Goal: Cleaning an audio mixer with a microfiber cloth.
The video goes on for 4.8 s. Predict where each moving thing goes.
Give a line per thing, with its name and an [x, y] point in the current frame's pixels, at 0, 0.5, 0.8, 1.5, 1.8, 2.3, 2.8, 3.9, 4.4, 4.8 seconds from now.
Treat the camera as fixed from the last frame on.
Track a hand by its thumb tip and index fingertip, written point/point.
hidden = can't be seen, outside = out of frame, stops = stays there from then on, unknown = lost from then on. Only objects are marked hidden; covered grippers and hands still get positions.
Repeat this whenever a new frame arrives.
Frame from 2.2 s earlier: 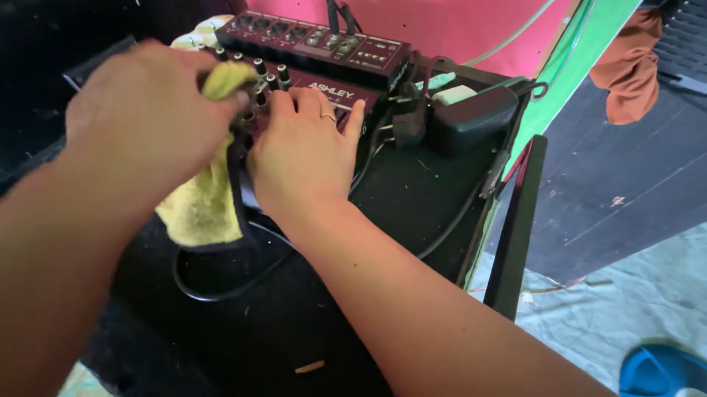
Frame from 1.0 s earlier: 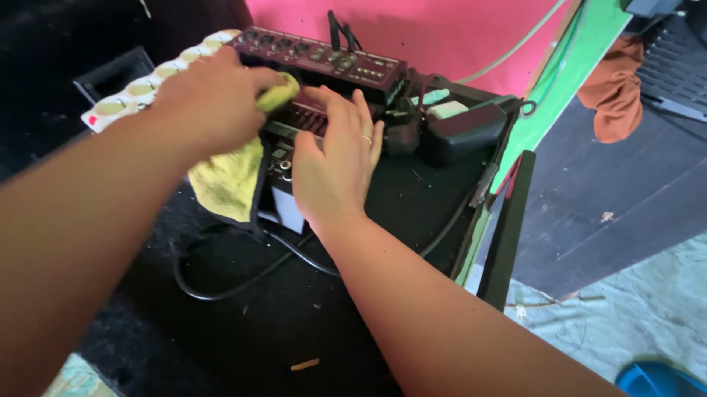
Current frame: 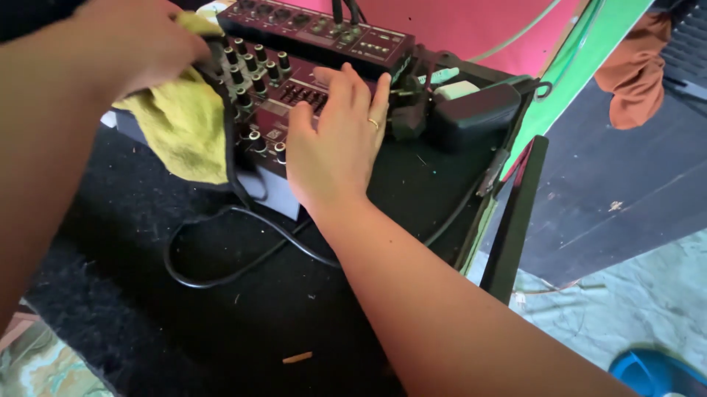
yellow microfiber cloth: [182, 119] [227, 134] [229, 139] [216, 148] [215, 150] [227, 162] [233, 149] [227, 162] [219, 148] [193, 176]
left hand: [211, 52]/[209, 40] [245, 72]/[276, 50] [250, 69]/[269, 48] [229, 79]/[253, 61] [223, 85]/[246, 65] [256, 86]/[285, 76] [273, 67]/[278, 60] [254, 99]/[284, 85] [267, 76]/[280, 63] [190, 123]/[239, 90]
right hand: [305, 105]/[323, 74] [307, 105]/[324, 76] [309, 103]/[326, 75] [316, 104]/[330, 76] [315, 105]/[333, 75] [314, 104]/[327, 78] [313, 107]/[327, 79] [314, 112]/[359, 58] [312, 113]/[350, 60] [311, 112]/[343, 62]

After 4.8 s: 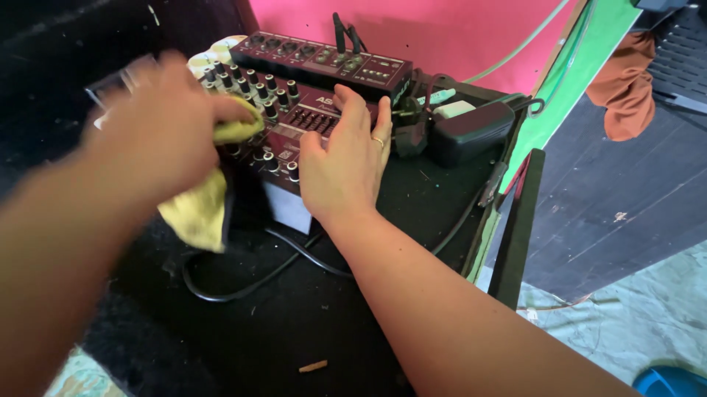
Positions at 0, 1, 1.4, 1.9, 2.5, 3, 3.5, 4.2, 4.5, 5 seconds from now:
yellow microfiber cloth: [204, 196] [192, 187] [183, 182] [170, 127] [174, 152] [167, 155] [185, 174] [189, 164] [189, 175] [166, 160]
left hand: [203, 147]/[247, 116] [185, 130]/[184, 127] [193, 137]/[196, 126] [174, 66]/[174, 58] [176, 90]/[179, 98] [175, 100]/[169, 105] [195, 120]/[211, 110] [192, 138]/[235, 114] [190, 117]/[234, 101] [180, 107]/[217, 76]
right hand: [315, 134]/[343, 88] [314, 130]/[341, 88] [314, 131]/[339, 92] [316, 130]/[340, 94] [319, 130]/[339, 95] [319, 128]/[338, 95] [317, 129]/[339, 95] [317, 130]/[337, 97] [317, 129]/[339, 95] [314, 133]/[333, 98]

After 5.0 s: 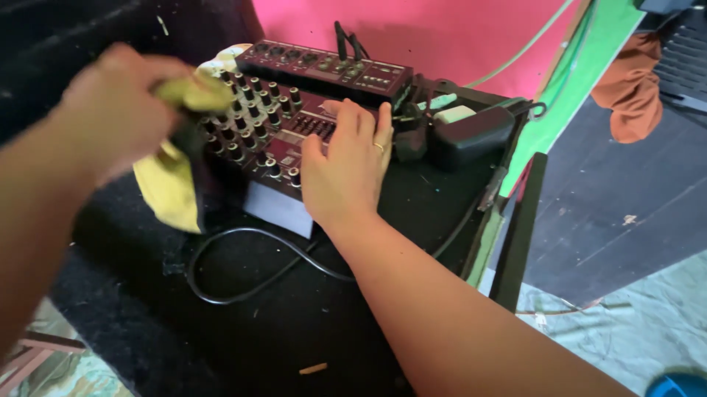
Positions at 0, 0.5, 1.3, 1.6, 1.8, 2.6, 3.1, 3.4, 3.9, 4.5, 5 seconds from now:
yellow microfiber cloth: [171, 165] [194, 195] [187, 184] [167, 165] [181, 189] [163, 176] [161, 176] [154, 168] [143, 157] [162, 163] [168, 161]
left hand: [185, 114]/[220, 84] [207, 171]/[223, 139] [188, 162]/[176, 131] [179, 137]/[163, 114] [174, 150]/[170, 138] [174, 123]/[171, 113] [169, 123]/[159, 108] unknown
right hand: [315, 138]/[333, 104] [318, 134]/[336, 101] [319, 135]/[333, 105] [318, 139]/[331, 111] [320, 142]/[332, 112] [321, 142]/[332, 115] [321, 140]/[333, 114] [322, 139]/[333, 113] [320, 140]/[329, 114] stops

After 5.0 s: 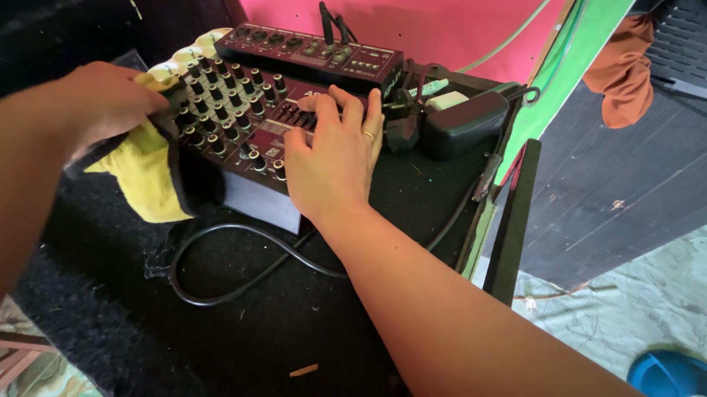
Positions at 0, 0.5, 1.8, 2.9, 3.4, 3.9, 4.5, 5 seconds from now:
yellow microfiber cloth: [141, 157] [139, 144] [151, 171] [174, 191] [148, 189] [134, 146] [139, 168] [141, 177]
left hand: [159, 101]/[149, 109] [167, 102]/[168, 79] [165, 126]/[190, 101] [173, 148]/[170, 132] [156, 137]/[187, 107] [110, 111]/[148, 74] [137, 124]/[179, 91] [153, 129]/[197, 106]

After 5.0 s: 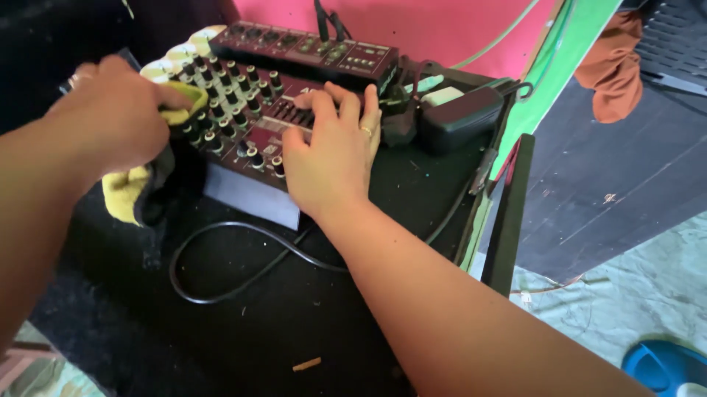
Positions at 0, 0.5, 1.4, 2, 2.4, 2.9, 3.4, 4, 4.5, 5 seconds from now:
yellow microfiber cloth: [137, 176] [150, 190] [169, 201] [190, 213] [160, 160] [175, 158] [170, 145] [174, 142] [177, 151] [145, 162]
left hand: [149, 128]/[191, 105] [156, 152]/[179, 123] [174, 161]/[168, 142] [205, 165]/[193, 130] [181, 101]/[187, 96] [204, 103]/[192, 90] [213, 93]/[185, 88] [229, 110]/[224, 77] [220, 113]/[229, 95] [205, 122]/[193, 110]

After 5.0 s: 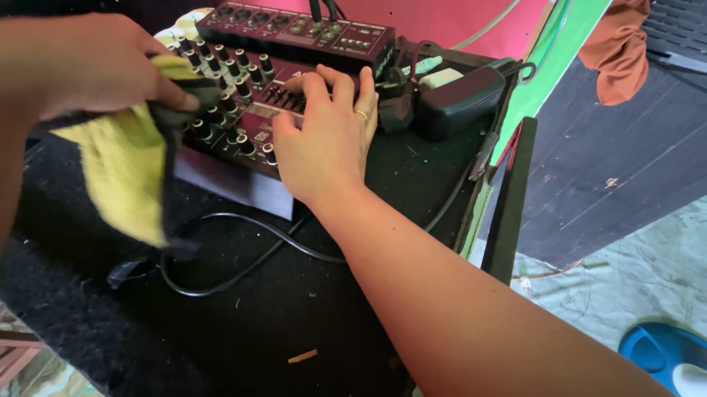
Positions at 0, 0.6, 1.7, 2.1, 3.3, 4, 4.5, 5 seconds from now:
yellow microfiber cloth: [130, 149] [143, 172] [171, 139] [161, 119] [167, 129] [149, 130] [168, 155] [175, 162]
left hand: [192, 106]/[180, 94] [196, 121]/[179, 115] [197, 86]/[170, 73] [196, 75]/[178, 53] [212, 83]/[204, 61] [196, 89]/[168, 70] [207, 97]/[203, 95] [224, 109]/[205, 111]

